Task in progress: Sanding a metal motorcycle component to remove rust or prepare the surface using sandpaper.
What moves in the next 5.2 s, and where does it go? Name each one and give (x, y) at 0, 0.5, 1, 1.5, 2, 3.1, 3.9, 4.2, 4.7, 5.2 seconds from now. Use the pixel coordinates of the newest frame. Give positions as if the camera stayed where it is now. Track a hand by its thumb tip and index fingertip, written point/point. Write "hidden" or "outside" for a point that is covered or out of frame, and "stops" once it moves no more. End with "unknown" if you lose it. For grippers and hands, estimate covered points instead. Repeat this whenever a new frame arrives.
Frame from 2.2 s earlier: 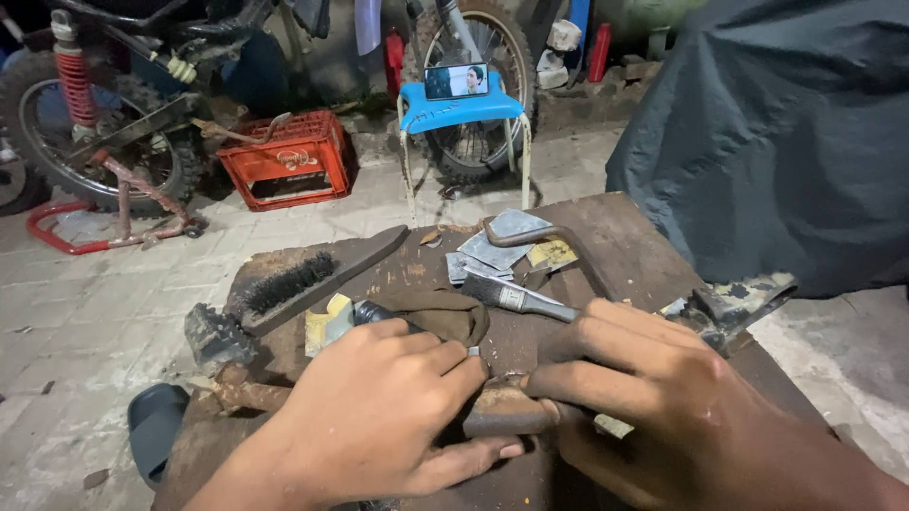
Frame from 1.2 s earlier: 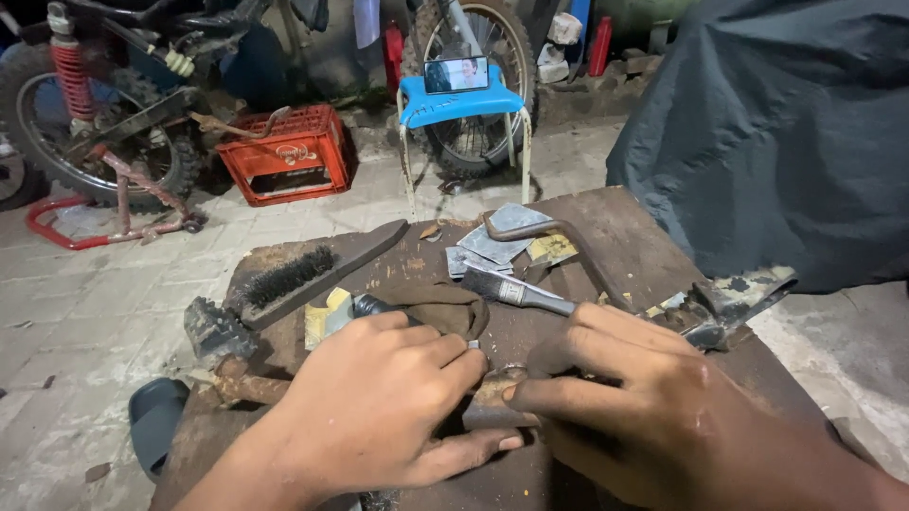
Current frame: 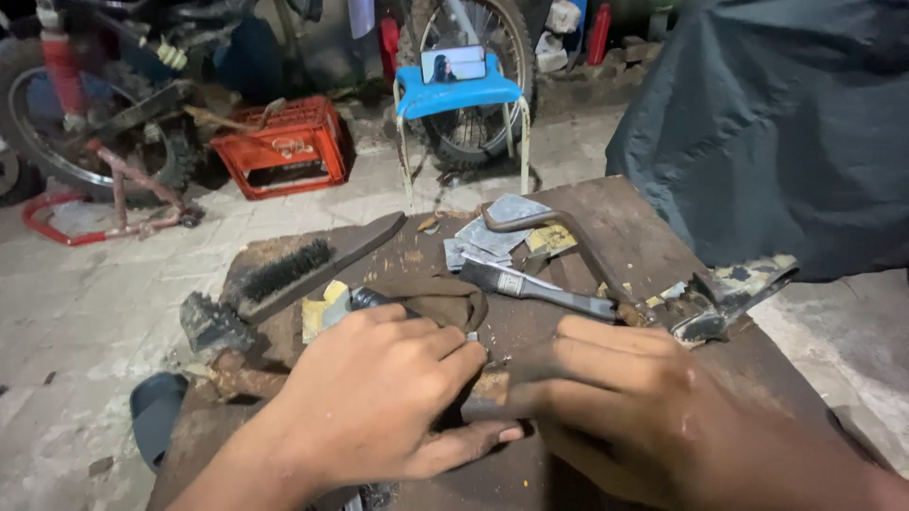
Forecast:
rusty metal footpeg bar: (490, 393) (487, 399) (509, 404) (509, 409) (497, 403) (501, 394) stops
small folded sandpaper piece: hidden hidden (525, 369) (501, 389) hidden (486, 376) hidden hidden hidden hidden
left hand: (516, 437)/(445, 392) (514, 440)/(450, 393) (494, 399)/(476, 349) (498, 404)/(462, 390) (449, 359)/(406, 375) (479, 386)/(445, 388) (477, 386)/(463, 386) (474, 382)/(459, 380) (476, 398)/(448, 401) (481, 386)/(455, 381)
right hand: (532, 417)/(500, 406) (534, 426)/(496, 423) (556, 385)/(546, 364) (536, 431)/(513, 405) (533, 401)/(515, 366) (530, 397)/(507, 357) (530, 393)/(506, 356) (532, 391)/(510, 361) (532, 387)/(512, 365) (535, 390)/(506, 354)

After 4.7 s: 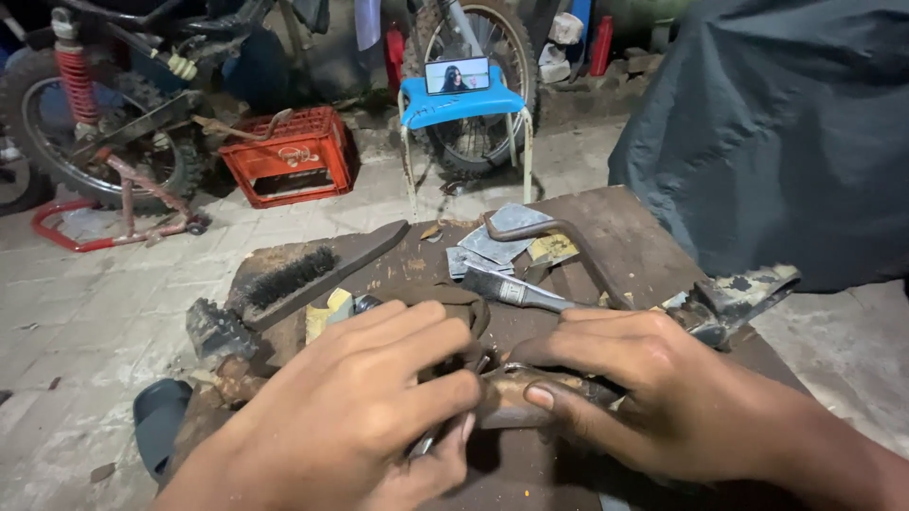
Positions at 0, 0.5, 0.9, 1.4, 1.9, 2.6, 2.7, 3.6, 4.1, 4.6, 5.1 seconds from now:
left hand: (474, 412)/(446, 414) (479, 400)/(453, 394) (475, 406)/(458, 399) (476, 393)/(462, 378) (483, 402)/(495, 368) (474, 399)/(494, 385) (484, 398)/(507, 381) (451, 382)/(452, 369) (486, 408)/(478, 387) (464, 411)/(462, 395) (449, 406)/(448, 392)
right hand: (530, 401)/(511, 378) (533, 404)/(505, 367) (528, 406)/(503, 372) (530, 406)/(504, 362) (529, 405)/(500, 364) (526, 405)/(507, 387) (527, 405)/(515, 396) (527, 403)/(497, 375) (530, 402)/(527, 396) (535, 402)/(501, 378) (535, 403)/(504, 381)

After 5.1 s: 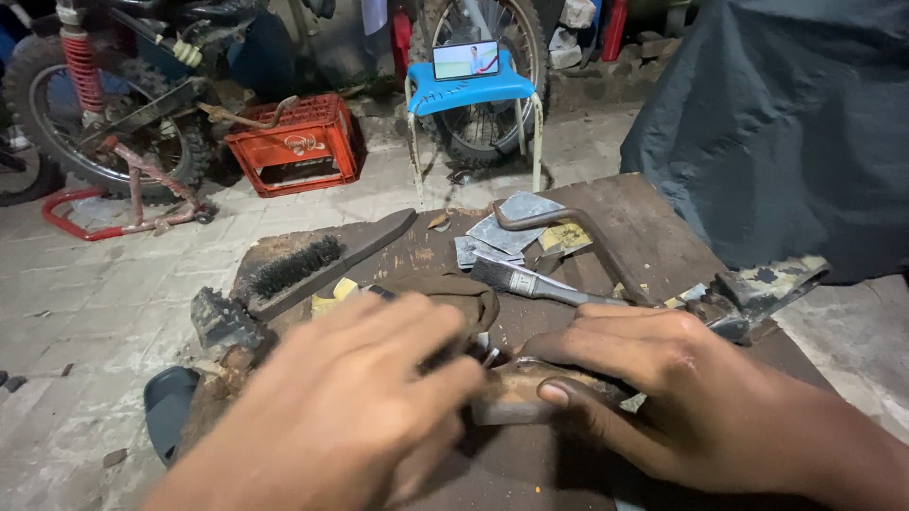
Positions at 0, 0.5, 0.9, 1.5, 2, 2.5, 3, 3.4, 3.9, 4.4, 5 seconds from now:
rusty metal footpeg bar: (506, 396) (502, 396) (501, 397) (502, 399) (509, 396) (509, 399) (510, 396) (531, 402) (520, 409) (512, 405) (512, 406)
small folded sandpaper piece: hidden hidden hidden hidden hidden hidden hidden (536, 351) (545, 390) (561, 378) (533, 372)
left hand: (460, 399)/(460, 384) (468, 418)/(471, 387) (452, 420)/(447, 408) (466, 371)/(444, 378) (452, 389)/(443, 372) (472, 360)/(448, 342) (476, 362)/(474, 349) (524, 359)/(524, 333) (543, 411)/(504, 380) (542, 444)/(500, 388) (535, 444)/(515, 370)
right hand: (552, 397)/(518, 374) (547, 400)/(524, 376) (550, 401)/(519, 368) (550, 403)/(513, 362) (566, 393)/(517, 358) (554, 405)/(520, 368) (551, 405)/(516, 358) (549, 401)/(538, 334) (556, 428)/(560, 404) (560, 391)/(568, 375) (590, 388)/(540, 377)

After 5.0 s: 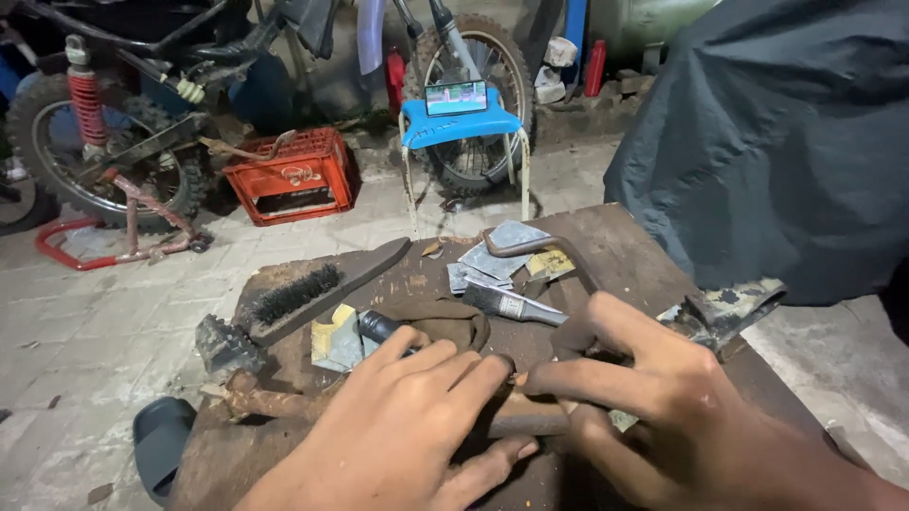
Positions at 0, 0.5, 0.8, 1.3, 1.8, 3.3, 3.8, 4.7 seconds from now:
rusty metal footpeg bar: (504, 416) (508, 414) (505, 413) (504, 414) (504, 415) (503, 414) (510, 417) (523, 416)
small folded sandpaper piece: (521, 380) (521, 380) (552, 383) (552, 392) hidden hidden hidden hidden
left hand: (526, 450)/(507, 383) (525, 448)/(504, 383) (524, 448)/(500, 381) (529, 447)/(496, 390) (532, 443)/(496, 394) (528, 449)/(500, 390) (530, 413)/(496, 414) (500, 402)/(492, 404)
right hand: (570, 392)/(528, 385) (581, 379)/(534, 379) (542, 402)/(539, 373) (547, 391)/(559, 398) (539, 411)/(539, 405) (539, 436)/(528, 431) (552, 443)/(536, 432) (547, 401)/(538, 396)

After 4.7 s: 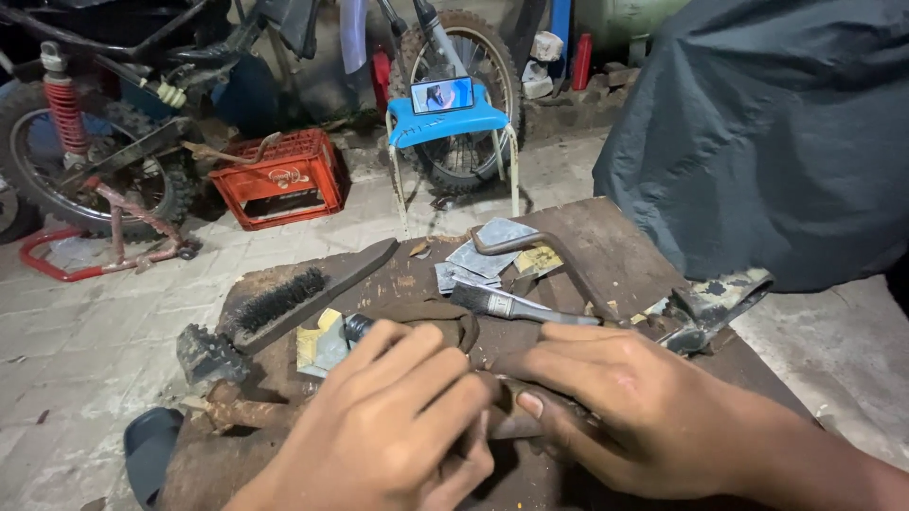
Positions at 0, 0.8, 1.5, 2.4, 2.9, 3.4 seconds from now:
left hand: (478, 405)/(471, 407) (491, 403)/(448, 416) (492, 389)/(467, 408) (503, 409)/(468, 425) (496, 405)/(465, 425) (508, 404)/(498, 401)
right hand: (527, 403)/(518, 397) (535, 409)/(523, 390) (536, 405)/(549, 413) (539, 403)/(533, 409) (534, 410)/(527, 400) (533, 406)/(537, 412)

